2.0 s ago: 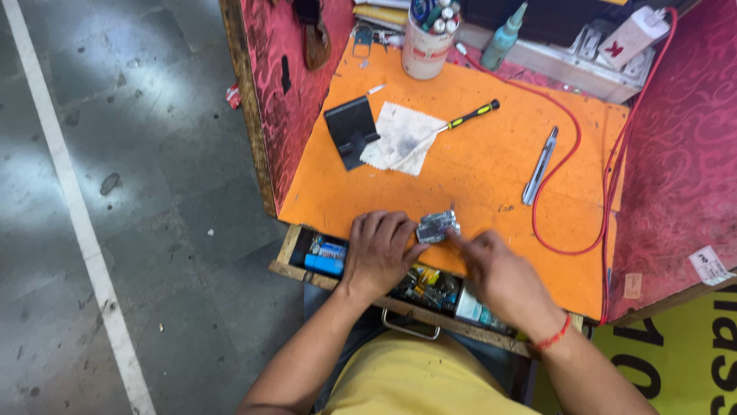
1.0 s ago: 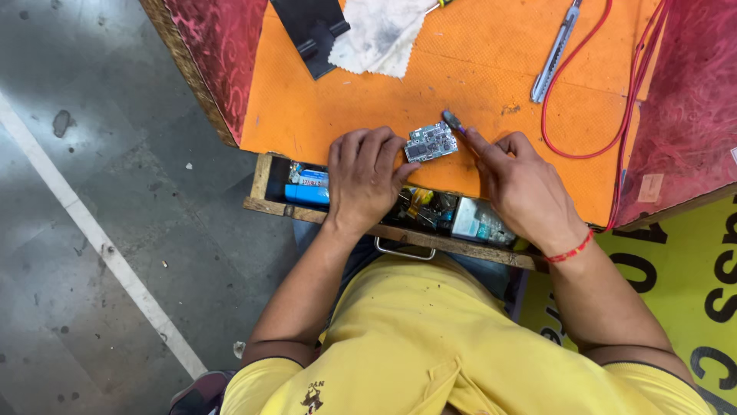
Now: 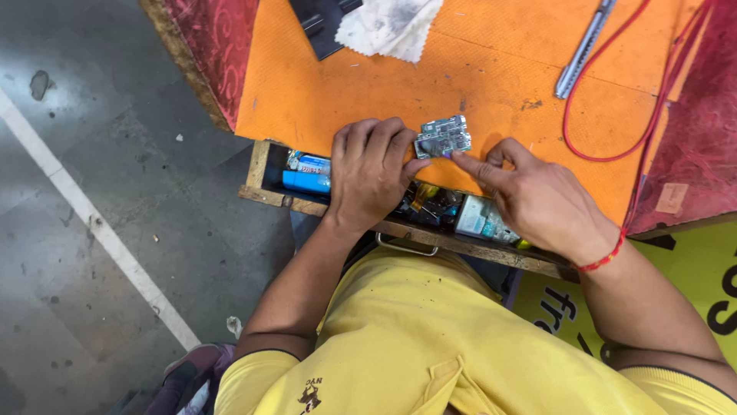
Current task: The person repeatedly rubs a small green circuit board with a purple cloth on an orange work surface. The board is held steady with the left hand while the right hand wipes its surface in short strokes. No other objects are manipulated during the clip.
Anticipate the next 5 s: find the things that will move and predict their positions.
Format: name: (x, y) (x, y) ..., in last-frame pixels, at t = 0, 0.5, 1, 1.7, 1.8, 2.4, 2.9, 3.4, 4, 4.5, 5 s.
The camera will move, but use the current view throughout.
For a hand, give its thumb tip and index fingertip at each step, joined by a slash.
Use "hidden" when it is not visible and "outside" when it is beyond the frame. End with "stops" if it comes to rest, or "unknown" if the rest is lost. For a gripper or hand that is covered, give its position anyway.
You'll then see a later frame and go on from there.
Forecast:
small purple cleaning brush: (446, 153) (461, 157) (451, 145) (464, 124) (439, 158) (452, 126) (458, 137) (441, 153) (458, 145) (464, 132) (460, 132)
right hand: (486, 184)/(457, 151) (499, 194)/(466, 161) (482, 198)/(463, 155) (486, 178)/(471, 134) (475, 202)/(445, 157) (482, 174)/(461, 135) (489, 183)/(466, 140) (477, 194)/(445, 152) (490, 193)/(465, 143) (492, 200)/(470, 138) (484, 196)/(465, 135)

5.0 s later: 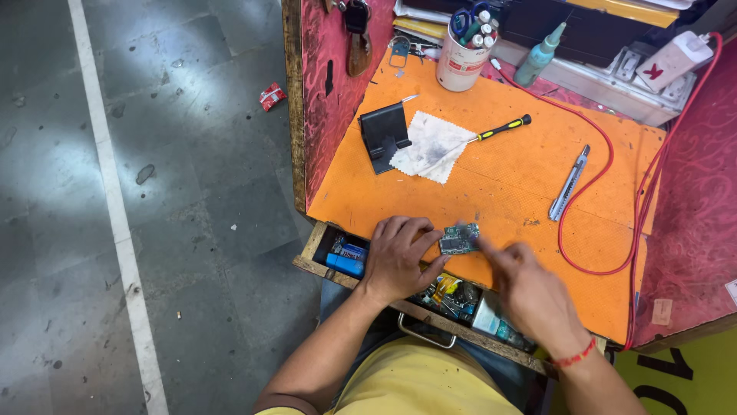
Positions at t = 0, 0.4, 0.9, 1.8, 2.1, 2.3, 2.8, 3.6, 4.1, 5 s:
small purple cleaning brush: (474, 239) (465, 254) (460, 254) (473, 243) (454, 249) (453, 253) (461, 254) (475, 250) (461, 258) (469, 250)
right hand: (493, 292)/(478, 241) (497, 288)/(471, 251) (488, 290)/(466, 256) (495, 286)/(479, 247) (478, 279)/(458, 245) (478, 284)/(458, 250) (495, 292)/(467, 256) (508, 288)/(479, 258) (496, 287)/(469, 256) (489, 299)/(475, 256)

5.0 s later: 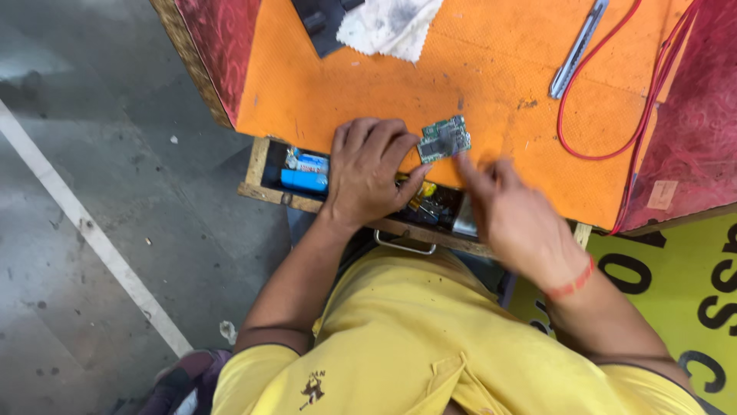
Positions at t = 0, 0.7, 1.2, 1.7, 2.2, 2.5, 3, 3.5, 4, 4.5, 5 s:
small purple cleaning brush: (454, 148) (453, 152) (448, 150) (458, 140) (457, 118) (464, 135) (460, 144) (443, 151) (458, 139) (462, 141) (446, 155)
right hand: (479, 204)/(462, 155) (485, 201)/(457, 150) (481, 196)/(457, 150) (475, 194)/(457, 146) (485, 176)/(469, 131) (477, 197)/(475, 144) (483, 191)/(465, 144) (466, 201)/(450, 159) (481, 194)/(464, 144) (480, 199)/(470, 140) (479, 196)/(449, 147)

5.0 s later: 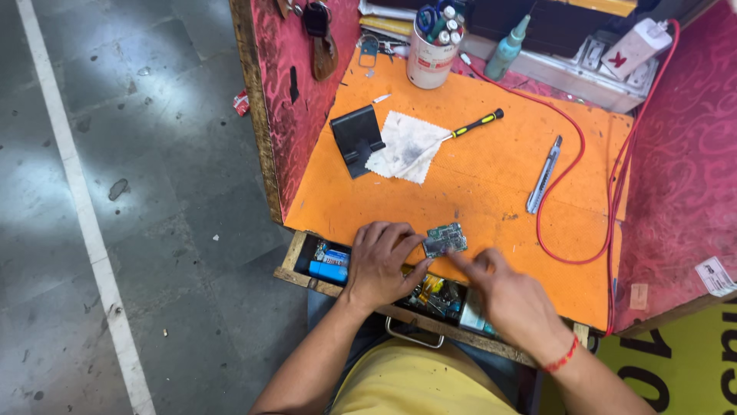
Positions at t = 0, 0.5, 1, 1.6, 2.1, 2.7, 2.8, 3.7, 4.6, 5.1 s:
small purple cleaning brush: (447, 250) (444, 252) (444, 254) (462, 230) (461, 235) (443, 253) (463, 228) (460, 239) (450, 251) (467, 243)
right hand: (476, 284)/(449, 244) (475, 287)/(449, 249) (474, 289)/(450, 251) (485, 277)/(470, 238) (487, 277)/(469, 240) (471, 284)/(448, 250) (482, 272)/(470, 234) (480, 284)/(464, 245) (484, 284)/(456, 254) (488, 290)/(471, 246)

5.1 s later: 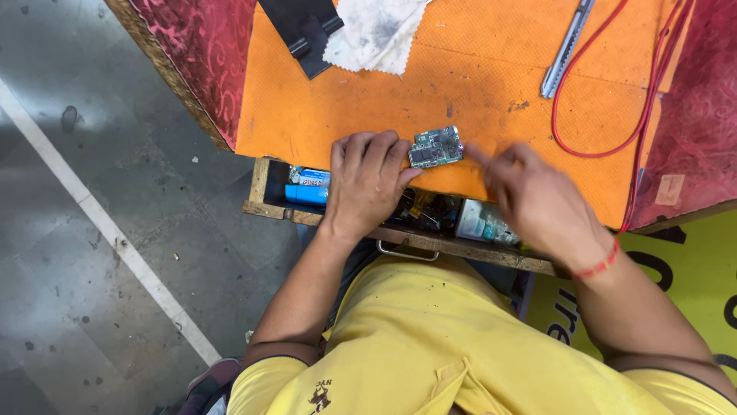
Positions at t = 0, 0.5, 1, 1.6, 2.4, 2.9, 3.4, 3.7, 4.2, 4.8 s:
small purple cleaning brush: (461, 148) (457, 142) (453, 133) (431, 168) (433, 165) (442, 151) (441, 132) (459, 137) (446, 159) (451, 152)
left hand: (418, 174)/(404, 144) (425, 176)/(404, 148) (422, 176)/(402, 148) (421, 177)/(403, 150) (421, 176)/(402, 167) (413, 176)/(406, 170) (417, 184)/(410, 177) (420, 180)/(410, 153) (418, 176)/(405, 146) (419, 178)/(404, 151)
right hand: (486, 203)/(466, 151) (483, 191)/(460, 149) (478, 179)/(458, 142) (465, 204)/(440, 169) (453, 203)/(435, 166) (474, 202)/(449, 155) (472, 187)/(452, 143) (484, 199)/(465, 148) (469, 199)/(448, 160) (482, 202)/(458, 157)

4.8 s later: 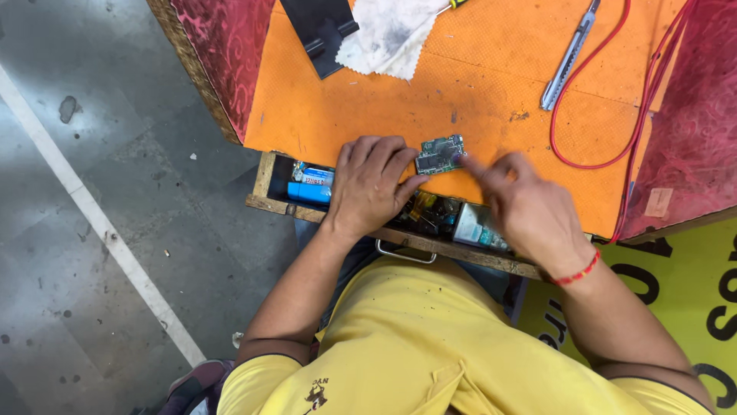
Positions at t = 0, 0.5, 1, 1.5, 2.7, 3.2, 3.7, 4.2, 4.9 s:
small purple cleaning brush: (457, 158) (463, 143) (453, 138) (462, 159) (466, 146) (450, 174) (451, 166) (448, 162) (462, 156)
right hand: (485, 208)/(464, 163) (492, 189)/(472, 151) (478, 190)/(462, 148) (482, 203)/(467, 161) (486, 184)/(475, 150) (473, 211)/(449, 170) (481, 202)/(457, 164) (474, 203)/(451, 157) (491, 206)/(466, 160)

